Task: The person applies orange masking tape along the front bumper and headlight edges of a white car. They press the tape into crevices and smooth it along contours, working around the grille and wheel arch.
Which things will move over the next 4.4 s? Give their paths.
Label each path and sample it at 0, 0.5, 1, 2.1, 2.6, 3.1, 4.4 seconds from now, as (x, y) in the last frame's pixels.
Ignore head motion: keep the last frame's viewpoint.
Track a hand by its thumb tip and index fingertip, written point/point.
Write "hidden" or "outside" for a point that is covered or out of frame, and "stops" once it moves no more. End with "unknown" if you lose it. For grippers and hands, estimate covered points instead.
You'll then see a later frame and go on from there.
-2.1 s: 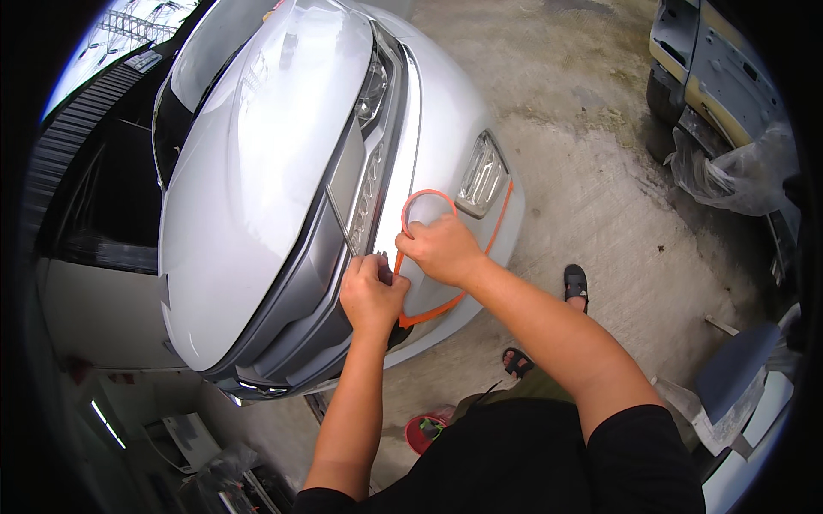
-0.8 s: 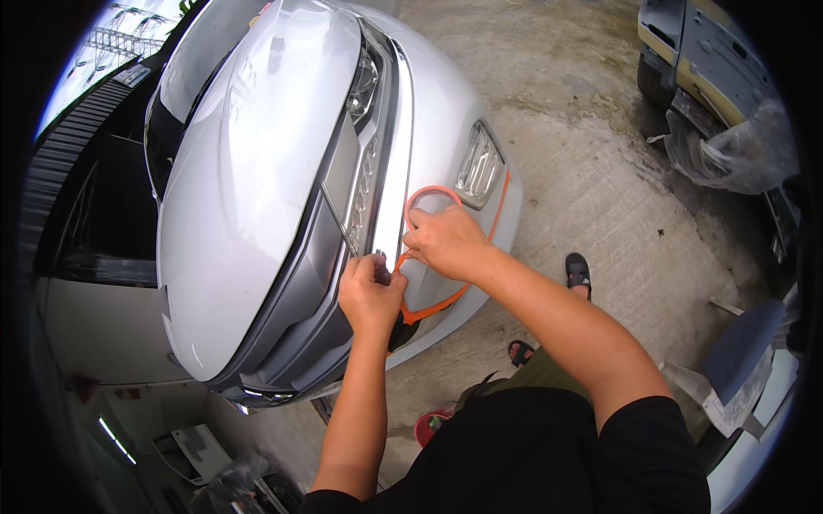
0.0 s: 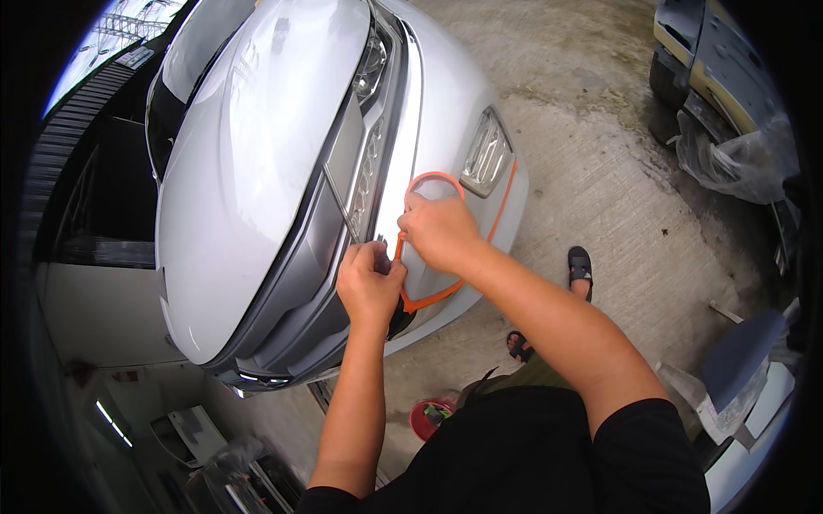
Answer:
orange masking tape roll: (435, 199) (444, 202) (437, 200) (423, 199) (422, 197) (420, 194) (415, 165)
left hand: (391, 262)/(382, 250) (393, 263)/(382, 250) (391, 262)/(382, 250) (393, 292)/(378, 263) (381, 294)/(375, 265) (385, 248)/(377, 236) (391, 228)/(373, 233)
right hand: (408, 236)/(416, 234) (414, 239)/(424, 238) (404, 234)/(415, 232) (399, 227)/(397, 220) (402, 225)/(397, 219) (403, 224)/(396, 218) (406, 206)/(403, 202)

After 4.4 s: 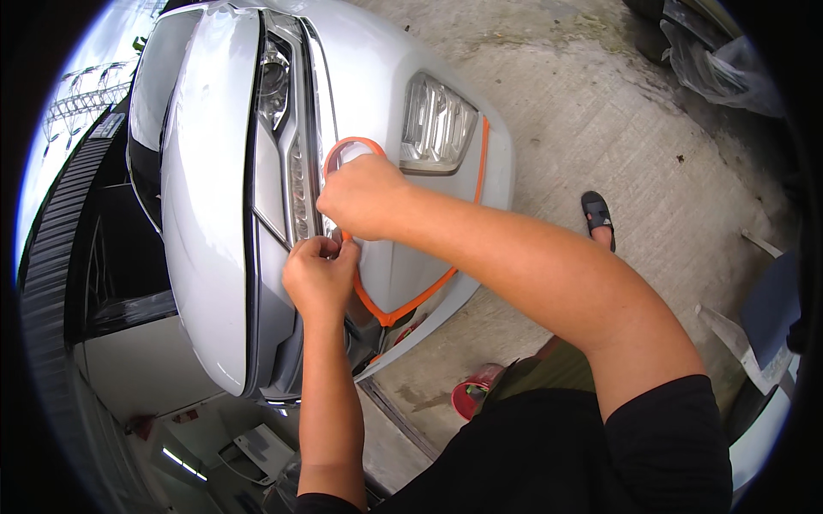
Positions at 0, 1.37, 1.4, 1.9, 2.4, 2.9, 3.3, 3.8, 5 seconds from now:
orange masking tape roll: (355, 167) (351, 148) (351, 148) (353, 133) (347, 129) (346, 126) (348, 129) (353, 106) (352, 73)
left hand: (348, 242)/(333, 253) (346, 243)/(336, 255) (347, 243)/(336, 255) (350, 238)/(338, 250) (346, 225)/(334, 238) (344, 219)/(334, 235) (347, 180)/(327, 197) (339, 192)/(329, 204) (344, 188)/(335, 196)
right hand: (357, 216)/(354, 211) (353, 184)/(351, 178) (354, 184)/(352, 178) (360, 175)/(361, 169) (351, 169)/(354, 167) (349, 166)/(353, 164) (349, 166)/(348, 162) (365, 134)/(382, 124) (359, 99)/(368, 103)

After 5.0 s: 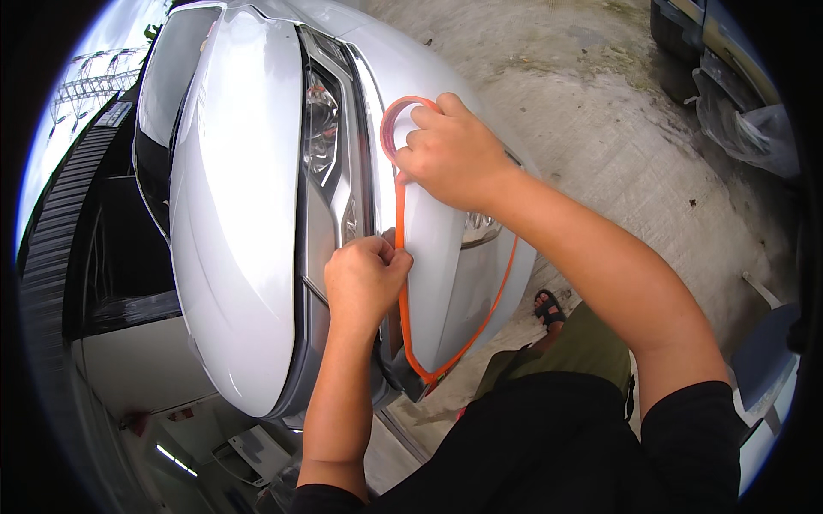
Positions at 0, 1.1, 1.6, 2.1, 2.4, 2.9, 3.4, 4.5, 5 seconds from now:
orange masking tape roll: (414, 131) (418, 133) (413, 144) (394, 112) (402, 112) (395, 115) stops
left hand: (395, 254)/(384, 260) (399, 215)/(384, 221) (390, 209)/(380, 215) (385, 223)/(376, 230) (388, 221)/(380, 227) (393, 222)/(383, 228) (389, 207)/(376, 215) (392, 206)/(369, 178) (390, 197)/(374, 184)
right hand: (420, 163)/(430, 170) (403, 173)/(423, 170) (448, 168)/(454, 157) (407, 143)/(417, 143) (406, 147)/(419, 141) (399, 156)/(416, 145) (411, 147)/(417, 149) (422, 134)/(423, 134) (423, 134)/(438, 126)

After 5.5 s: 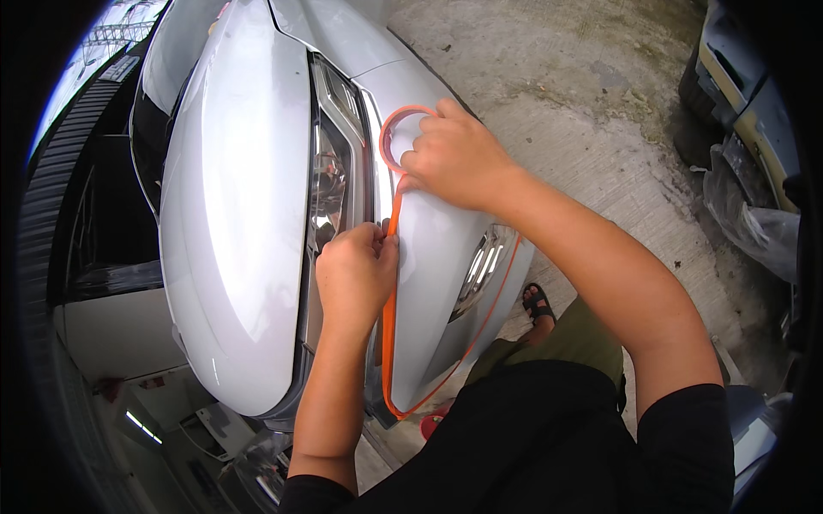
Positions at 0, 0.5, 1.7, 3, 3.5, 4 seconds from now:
orange masking tape roll: (413, 140) (410, 136) (420, 136) (408, 146) (422, 159) (403, 90)
left hand: (389, 241)/(378, 244) (390, 239)/(379, 231) (389, 240)/(380, 225) (391, 196)/(374, 181) (393, 205)/(375, 193) (392, 206)/(382, 193)
right hand: (408, 188)/(433, 171) (405, 183)/(423, 169) (416, 168)/(419, 174) (410, 180)/(419, 177) (461, 181)/(464, 172) (404, 126)/(400, 112)

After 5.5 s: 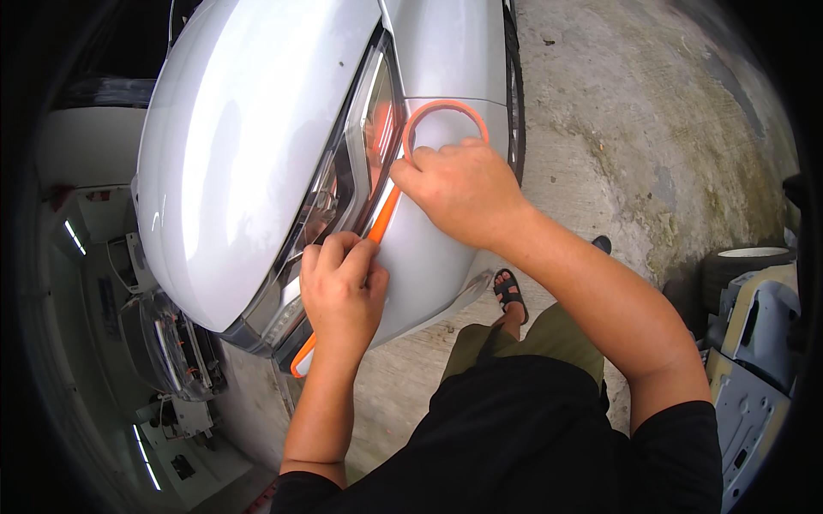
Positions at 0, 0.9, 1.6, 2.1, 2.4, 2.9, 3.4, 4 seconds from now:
orange masking tape roll: (446, 139) (430, 142) (444, 137) (453, 133) (456, 121) (448, 97) (442, 94) (447, 98)
left hand: (369, 266)/(373, 249) (395, 190)/(382, 192) (359, 271)/(354, 274) (395, 203)/(388, 187) (398, 188)/(388, 182) (391, 192)/(379, 191) (400, 164)/(387, 159) (405, 146)/(391, 146)
right hand: (419, 185)/(414, 179) (416, 184)/(412, 178) (421, 179)/(405, 165) (429, 172)/(422, 164) (425, 160)/(418, 137) (428, 133)/(411, 113) (417, 136)/(407, 122) (429, 137)/(423, 129)

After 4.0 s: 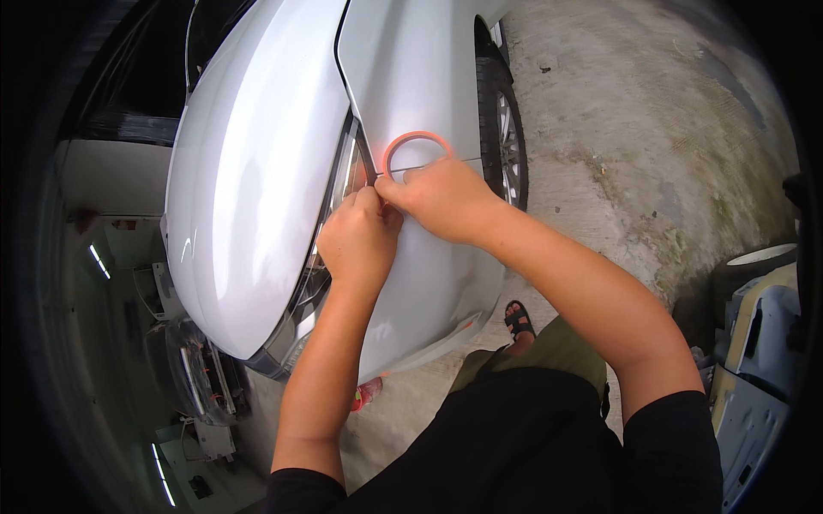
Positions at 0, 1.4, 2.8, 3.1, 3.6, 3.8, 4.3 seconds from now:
left hand: (387, 209)/(374, 211) (377, 208)/(369, 205) (371, 233)/(367, 228) (373, 230)/(368, 226) (377, 206)/(367, 203) (375, 197)/(366, 188) (365, 204)/(359, 194)
right hand: (405, 201)/(399, 194) (399, 196)/(402, 195) (399, 201)/(402, 201) (403, 204)/(406, 205) (401, 199)/(405, 200) (408, 195)/(409, 195) (395, 186)/(394, 188)

